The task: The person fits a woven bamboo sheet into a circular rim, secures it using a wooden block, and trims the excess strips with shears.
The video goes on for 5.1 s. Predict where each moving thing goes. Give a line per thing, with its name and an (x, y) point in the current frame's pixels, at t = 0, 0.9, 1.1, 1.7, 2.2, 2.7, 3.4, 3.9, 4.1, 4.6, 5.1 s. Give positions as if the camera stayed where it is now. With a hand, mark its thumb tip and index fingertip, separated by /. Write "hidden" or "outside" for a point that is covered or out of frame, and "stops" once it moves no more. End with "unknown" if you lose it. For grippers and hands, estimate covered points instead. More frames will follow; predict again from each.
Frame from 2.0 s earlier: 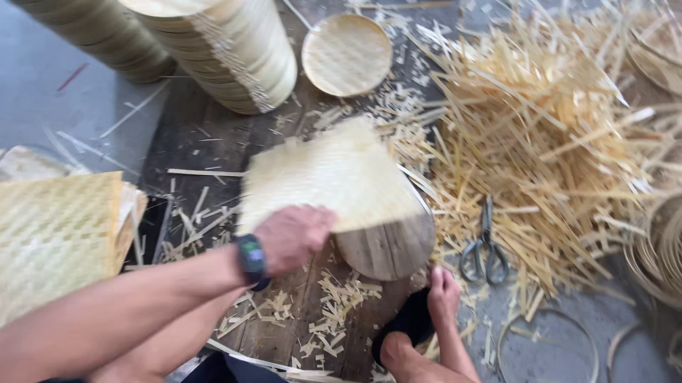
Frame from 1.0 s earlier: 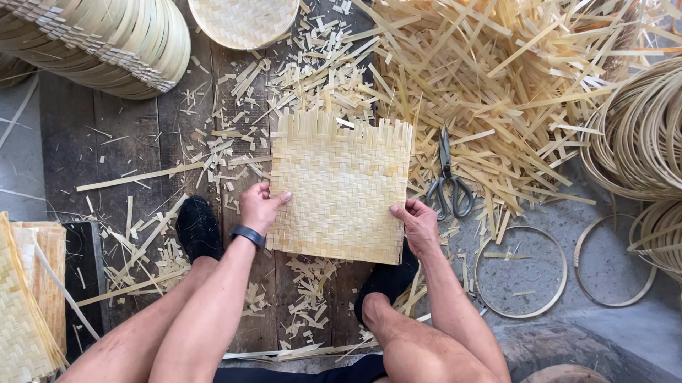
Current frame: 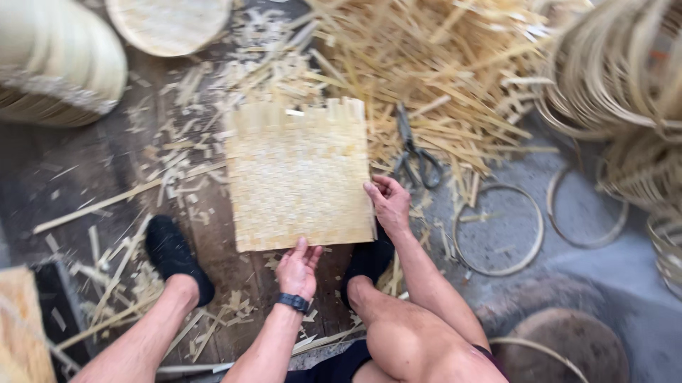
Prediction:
woven bamboo sheet: (300, 176) (305, 189) (316, 179) (316, 179) (316, 179) (316, 179) (316, 179) (316, 179) (307, 161) stops
bamboo rim hoop: (498, 230) (490, 184) (456, 141) (370, 343) (313, 193) (311, 220) (305, 160) (311, 164) (313, 166) stops
left hand: (301, 242)/(300, 244) (372, 242)/(371, 235) (417, 230)/(421, 202) (279, 171)/(330, 219) (178, 173)/(222, 180) (213, 144)/(210, 176) (224, 145)/(236, 163) (257, 162)/(252, 157) (262, 173)/(256, 158) (265, 173)/(259, 168) (268, 172)/(261, 169)
right hand: (372, 186)/(377, 179) (481, 222)/(483, 217) (451, 204)/(450, 197) (338, 244)/(325, 227) (422, 121)/(395, 129) (402, 136)/(407, 176) (399, 129)/(386, 154) (368, 154)/(374, 148) stops

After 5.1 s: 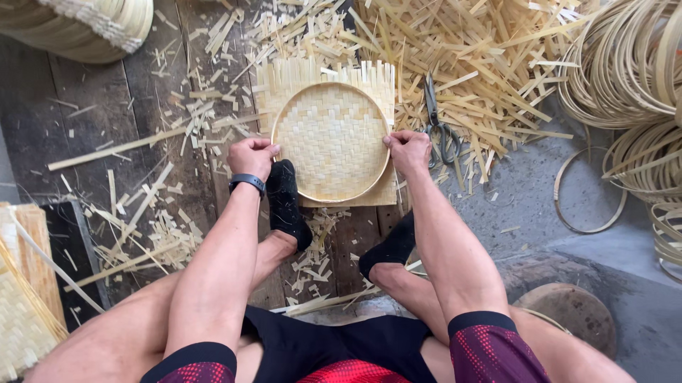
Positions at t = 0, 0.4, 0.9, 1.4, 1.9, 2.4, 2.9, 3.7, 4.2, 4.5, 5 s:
woven bamboo sheet: (329, 136) (329, 135) (335, 125) (332, 122) (329, 120) (322, 138) (319, 137) (321, 155) (338, 162) (330, 175) (345, 159)
bamboo rim hoop: (330, 141) (330, 142) (334, 143) (331, 138) (328, 141) (325, 149) (322, 148) (318, 157) (330, 158) (319, 175) (332, 167)
round wooden block: hidden hidden hidden hidden hidden hidden hidden hidden (329, 154) (320, 173) (333, 165)
metal shears: (435, 127) (435, 127) (435, 127) (435, 127) (435, 127) (435, 127) (435, 127) (435, 127) (435, 127) (431, 144) (445, 181)
left hand: (277, 147)/(269, 144) (275, 147)/(267, 143) (326, 95)/(318, 75) (321, 80)/(317, 76) (318, 86)/(320, 77) (318, 88)/(314, 95) (308, 85)/(307, 92) (318, 126)/(298, 108) (313, 193)/(327, 185) (313, 221)/(300, 185) (349, 202)/(341, 138)
right hand: (386, 137)/(392, 134) (386, 138)/(390, 134) (327, 211)/(310, 146) (308, 210)/(309, 155) (293, 202)/(300, 162) (333, 89)/(342, 83) (354, 95)/(359, 108) (427, 113)/(434, 124) (442, 178)/(444, 177) (428, 175)/(447, 156) (431, 194)/(443, 199)

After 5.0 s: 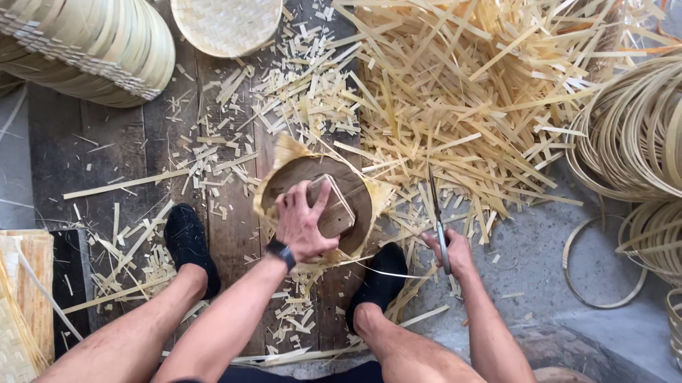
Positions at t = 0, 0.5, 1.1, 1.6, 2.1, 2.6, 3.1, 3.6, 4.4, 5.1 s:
woven bamboo sheet: (320, 204) (312, 208) (312, 215) (312, 221) (308, 220) (309, 217) (308, 219) (303, 219) (306, 220) (309, 223)
bamboo rim hoop: (318, 206) (311, 210) (312, 215) (312, 218) (310, 220) (312, 218) (312, 219) (309, 219) (310, 225) (309, 225)
round wooden block: (319, 205) (311, 210) (315, 215) (314, 219) (311, 220) (313, 218) (312, 220) (309, 219) (310, 225) (310, 225)
metal shears: (439, 226) (378, 205) (382, 203) (391, 207) (381, 200) (377, 196) (372, 196) (375, 194) (383, 200) (377, 202)
left hand: (333, 241)/(325, 181) (345, 226)/(303, 177) (336, 244)/(329, 187) (322, 256)/(339, 203) (345, 231)/(295, 185) (337, 244)/(319, 188) (326, 254)/(332, 197) (340, 214)/(280, 193) (331, 252)/(327, 196) (341, 231)/(304, 189)
right hand: (423, 238)/(437, 243) (381, 218)/(402, 202) (393, 208)/(404, 202) (393, 210)/(406, 202) (389, 210)/(405, 193) (390, 209)/(396, 192) (382, 201)/(398, 188) (383, 207)/(404, 190) (389, 203)/(402, 195) (382, 203)/(393, 192)

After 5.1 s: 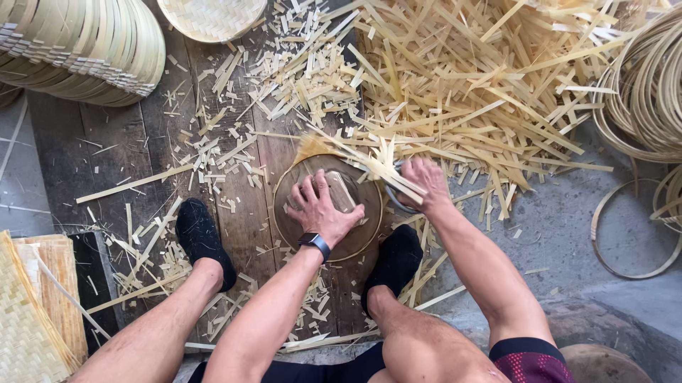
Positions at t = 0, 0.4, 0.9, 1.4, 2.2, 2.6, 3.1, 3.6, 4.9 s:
bamboo rim hoop: (327, 206) (328, 210) (327, 213) (327, 213) (326, 213) (327, 212) (334, 218) (331, 215) (330, 171)
round wooden block: (328, 206) (329, 210) (328, 213) (328, 213) (326, 213) (327, 213) (333, 219) (331, 217) (337, 178)
metal shears: (396, 181) (395, 183) (392, 183) (395, 177) (380, 177) (449, 151) (454, 156) stops
left hand: (361, 211)/(320, 170) (356, 230)/(338, 177) (345, 243)/(350, 191) (358, 228)/(348, 184) (338, 248)/(356, 207) (329, 160)/(321, 151) (343, 163)/(335, 164) (288, 197)/(283, 192) (303, 211)/(298, 195)
right hand: (402, 181)/(412, 170) (402, 184)/(413, 173) (409, 193)/(413, 174) (411, 186)/(421, 180) (395, 188)/(413, 175) (434, 178)/(443, 177) (374, 196)/(378, 196) (379, 207)/(382, 206) (347, 233)/(393, 155)

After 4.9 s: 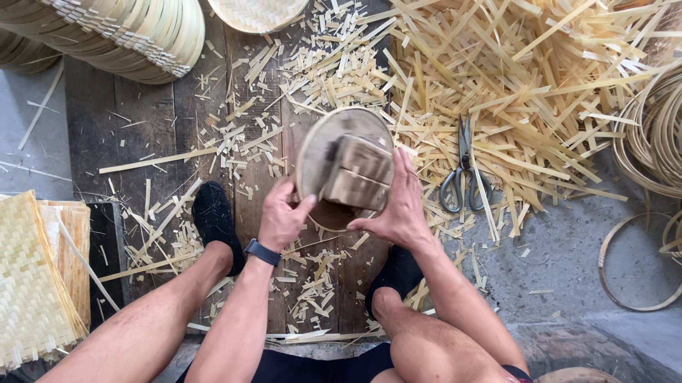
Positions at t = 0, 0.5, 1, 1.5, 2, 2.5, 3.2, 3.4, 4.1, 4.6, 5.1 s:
woven bamboo sheet: hidden hidden (278, 158) (296, 168) (342, 186) (346, 177) (346, 161) (353, 112) outside outside hidden
bamboo rim hoop: (343, 165) (362, 169) (278, 158) (296, 168) (342, 186) (346, 177) (346, 161) (353, 112) outside outside hidden
round wooden block: (350, 170) (370, 169) (393, 179) (371, 162) hidden hidden (353, 169) stops
metal shears: (466, 170) (466, 170) (466, 170) (466, 170) (454, 162) (445, 184) (466, 173) (473, 178) (474, 172) stops
woven bamboo sheet: (32, 277) (32, 277) (32, 277) (32, 277) (32, 277) (32, 277) (32, 277) (32, 277) (32, 277) (32, 277) outside
left hand: (313, 201)/(310, 187) (338, 156)/(336, 137) (210, 112)/(230, 124) (236, 119)/(255, 129) (319, 127)/(318, 130) (388, 228)/(391, 205) (363, 225)/(374, 200) (309, 168)/(319, 154) outside outside (88, 276)/(42, 279)
right hand: (354, 225)/(405, 153) (346, 219)/(395, 154) (428, 202)/(414, 175) (402, 189)/(389, 185) (445, 194)/(468, 182) (443, 200)/(461, 187) (453, 191)/(479, 185) (461, 204)/(484, 192) (445, 215)/(446, 210) (443, 201)/(440, 200) (373, 211)/(366, 218)

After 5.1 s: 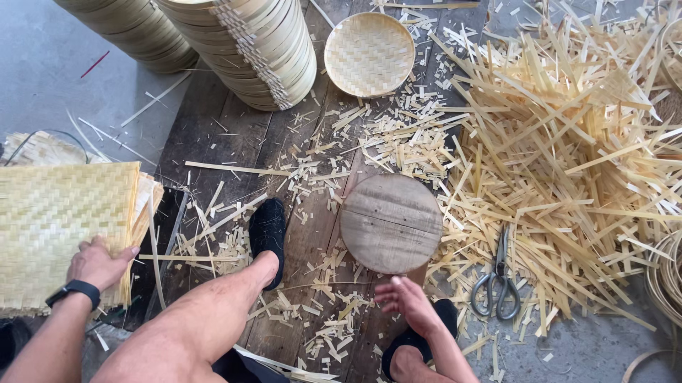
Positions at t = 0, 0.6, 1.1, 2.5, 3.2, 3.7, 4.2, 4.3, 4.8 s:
woven bamboo sheet: (62, 232) (77, 236) (276, 164) (386, 216) (403, 226) (396, 221) stops
left hand: (134, 248)/(96, 237) (143, 271)/(139, 256) (280, 250)/(288, 233) (327, 216)/(314, 207) (345, 219)/(333, 211) (338, 217)/(323, 209) (337, 216)/(322, 206) (337, 216)/(322, 206) (337, 215)/(325, 213)
right hand: (399, 279)/(389, 285) (402, 283)/(392, 283) (435, 270)/(419, 266) (584, 378)/outside outside outside outside outside outside

